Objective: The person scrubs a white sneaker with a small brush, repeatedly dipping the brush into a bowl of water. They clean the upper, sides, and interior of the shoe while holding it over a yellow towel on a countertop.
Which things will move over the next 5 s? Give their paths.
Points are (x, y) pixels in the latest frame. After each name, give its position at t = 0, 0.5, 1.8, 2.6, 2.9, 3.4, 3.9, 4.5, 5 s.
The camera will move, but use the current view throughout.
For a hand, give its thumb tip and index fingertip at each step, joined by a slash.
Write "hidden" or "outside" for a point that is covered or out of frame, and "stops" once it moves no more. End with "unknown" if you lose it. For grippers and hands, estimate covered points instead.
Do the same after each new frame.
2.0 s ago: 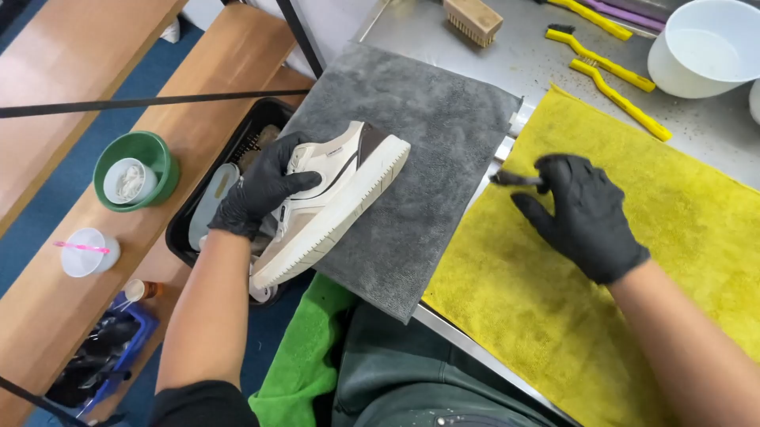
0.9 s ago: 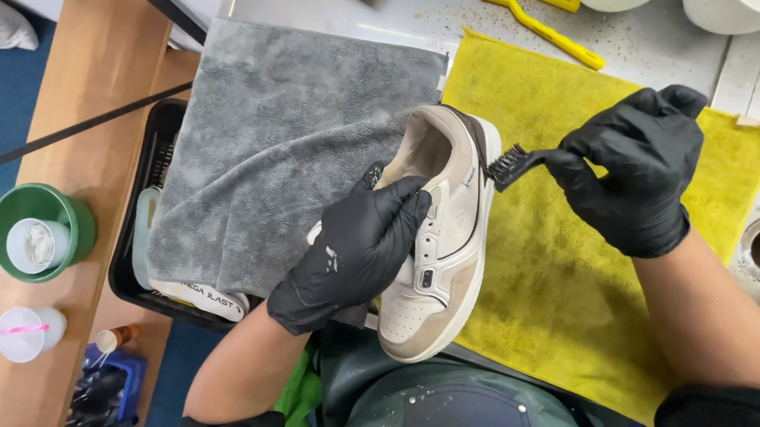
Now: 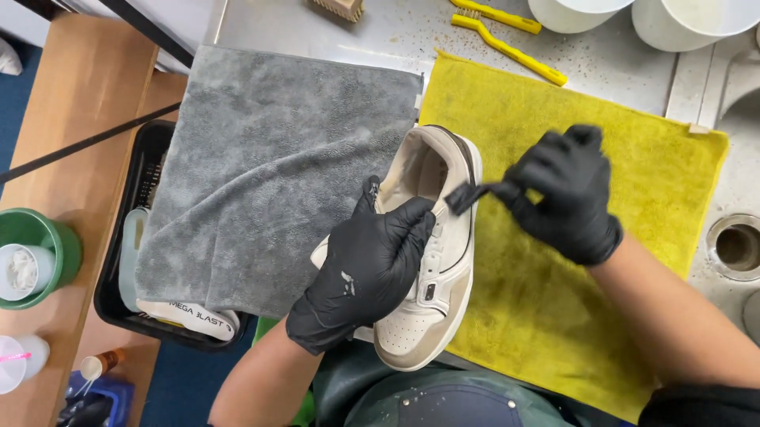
white and beige sneaker: (430, 249) (426, 248) (426, 249) (419, 248) (414, 246) (422, 248) (429, 246) (425, 246) (409, 235)
small black brush: (487, 190) (458, 264) (565, 141) (569, 140) (570, 139) (568, 139) (467, 232) (514, 177) (550, 144)
left hand: (425, 227)/(435, 205) (429, 221)/(437, 205) (412, 225)/(419, 218) (393, 208)/(407, 200) (382, 207)/(397, 211) (436, 272)/(417, 197) (451, 302)/(428, 217) (442, 297)/(432, 224) (403, 283)/(380, 202)
right hand: (491, 180)/(513, 188) (451, 256)/(505, 259) (580, 137)/(578, 159) (589, 137)/(582, 158) (590, 137)/(583, 159) (589, 136)/(579, 156) (462, 230)/(510, 230) (514, 171)/(542, 184) (566, 142)/(568, 160)

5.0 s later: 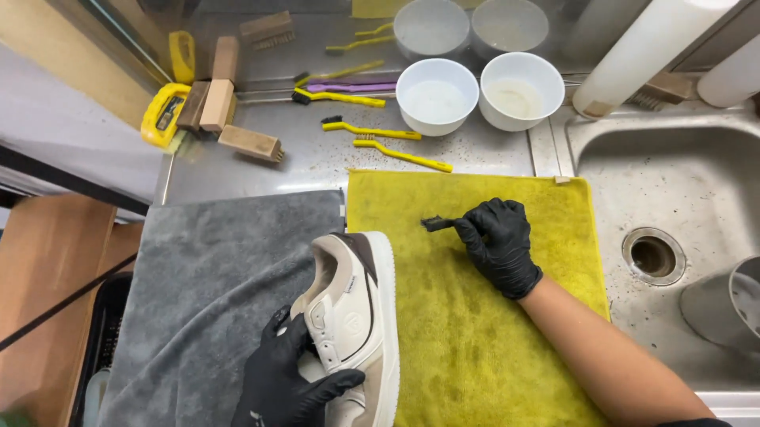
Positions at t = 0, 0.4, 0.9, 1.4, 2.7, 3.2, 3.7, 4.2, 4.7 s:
white and beige sneaker: (353, 332) (345, 329) (339, 336) (348, 338) hidden hidden (245, 343) (346, 314) (339, 310)
small black brush: (448, 223) (449, 224) (447, 224) (457, 222) (249, 240) (349, 302) (480, 243) (522, 233) (518, 232)
left hand: (356, 381)/(321, 308) (345, 374)/(306, 326) (324, 372)/(311, 359) (337, 357)/(344, 316) unknown
right hand: (457, 219)/(467, 231) (457, 221)/(465, 230) (456, 223)/(465, 232) (460, 220)/(471, 230) (249, 286)/(260, 223) (345, 334)/(369, 294) (465, 274)/(493, 255) (505, 259)/(536, 251) (505, 256)/(534, 248)

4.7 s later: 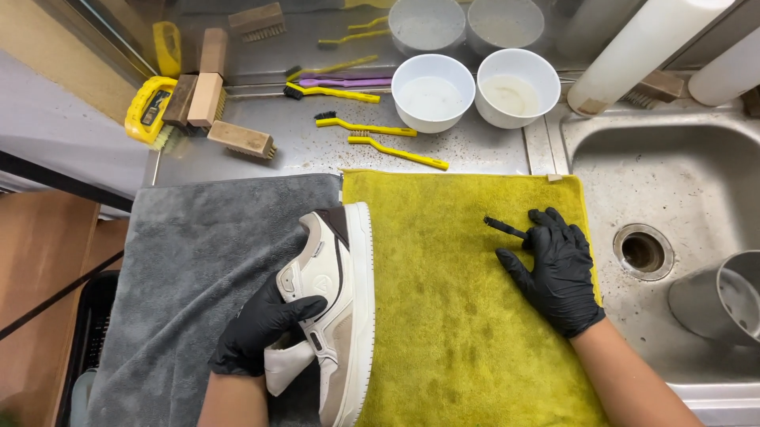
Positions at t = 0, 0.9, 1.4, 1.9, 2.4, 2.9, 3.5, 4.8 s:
white and beige sneaker: (332, 311) (338, 315) (332, 307) (332, 309) (336, 326) (350, 322) (362, 325) (353, 332)
small black brush: (512, 230) (482, 124) (454, 88) (463, 63) (475, 176) (403, 247) (388, 296) (400, 276)
left hand: (337, 298)/(328, 266) (325, 310)/(329, 254) (318, 310)/(332, 249) (317, 299)/(331, 253) (303, 284)/(335, 278) (340, 285)/(336, 318) (350, 289)/(365, 291) (339, 285)/(353, 301)
right hand: (499, 254)/(528, 246) (499, 135)/(508, 132) (473, 88)/(478, 91) (482, 62)/(479, 52) (494, 177)/(489, 177) (400, 264)/(422, 265) (394, 273)/(414, 277) (400, 282)/(431, 275)

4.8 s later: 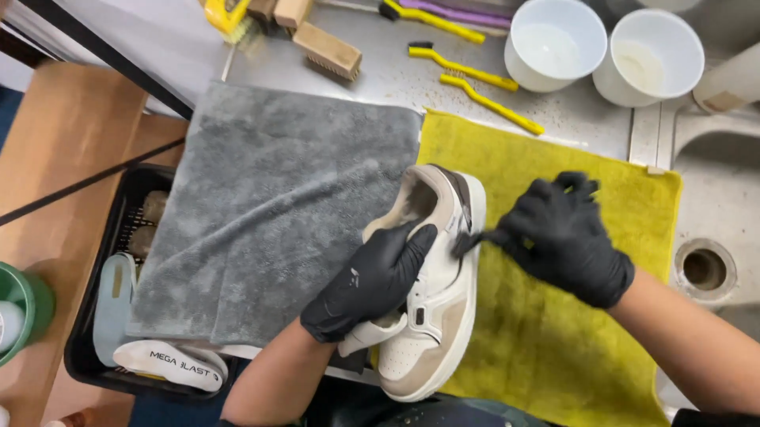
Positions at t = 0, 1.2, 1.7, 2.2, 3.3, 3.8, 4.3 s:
white and beige sneaker: (432, 282) (433, 275) (430, 277) (425, 276) (424, 274) (426, 268) (427, 254)
small black brush: (481, 237) (453, 293) (458, 254) (433, 298) hidden (571, 51) (508, 217)
left hand: (431, 231)/(433, 251) (435, 232)/(418, 263) (432, 230)/(419, 265) (430, 228)/(415, 262) (435, 239)/(439, 237) (431, 240)/(435, 197) (429, 231)/(440, 218)
right hand: (481, 243)/(514, 243) (472, 257)/(498, 259) (445, 270)/(498, 274) (442, 287)/(491, 289) (647, 79)/(642, 82) (595, 45)/(608, 58) (521, 188)/(538, 184)

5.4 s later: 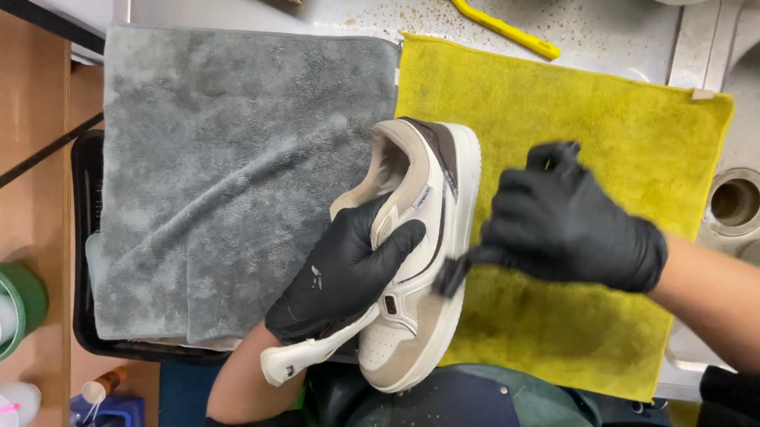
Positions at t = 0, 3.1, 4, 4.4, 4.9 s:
white and beige sneaker: (416, 253) (422, 237) (427, 221) (428, 222) (433, 227)
small black brush: (468, 260) (587, 68) (488, 252) (491, 267) (496, 239)
left hand: (418, 229)/(422, 234) (459, 217)/(457, 226) (475, 214)/(469, 182) (479, 223)/(464, 202) (479, 221)/(467, 202)
right hand: (469, 236)/(512, 219) (614, 90)/(610, 110) (495, 209)/(519, 228) (491, 241)/(527, 242) (496, 233)/(529, 239)

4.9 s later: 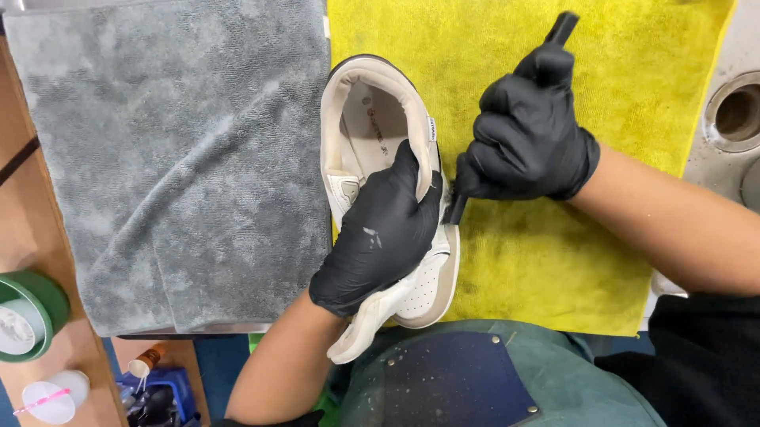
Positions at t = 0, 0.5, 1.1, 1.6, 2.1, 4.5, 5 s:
white and beige sneaker: (389, 192) (392, 199) (390, 196) (383, 206) (363, 211) (298, 284) (306, 255)
small black brush: (461, 196) (526, 146) (437, 227) (472, 194) (518, 86) outside outside
left hand: (437, 180)/(425, 159) (435, 174)/(437, 143) (437, 177)/(426, 151) (417, 169)/(405, 208) (367, 187)/(367, 155) (367, 291)/(342, 195) (356, 273)/(330, 196)
right hand: (459, 189)/(496, 191) (544, 97)/(570, 125) (473, 112)/(517, 122) (497, 136)/(524, 158) (542, 36)/(564, 77) outside outside

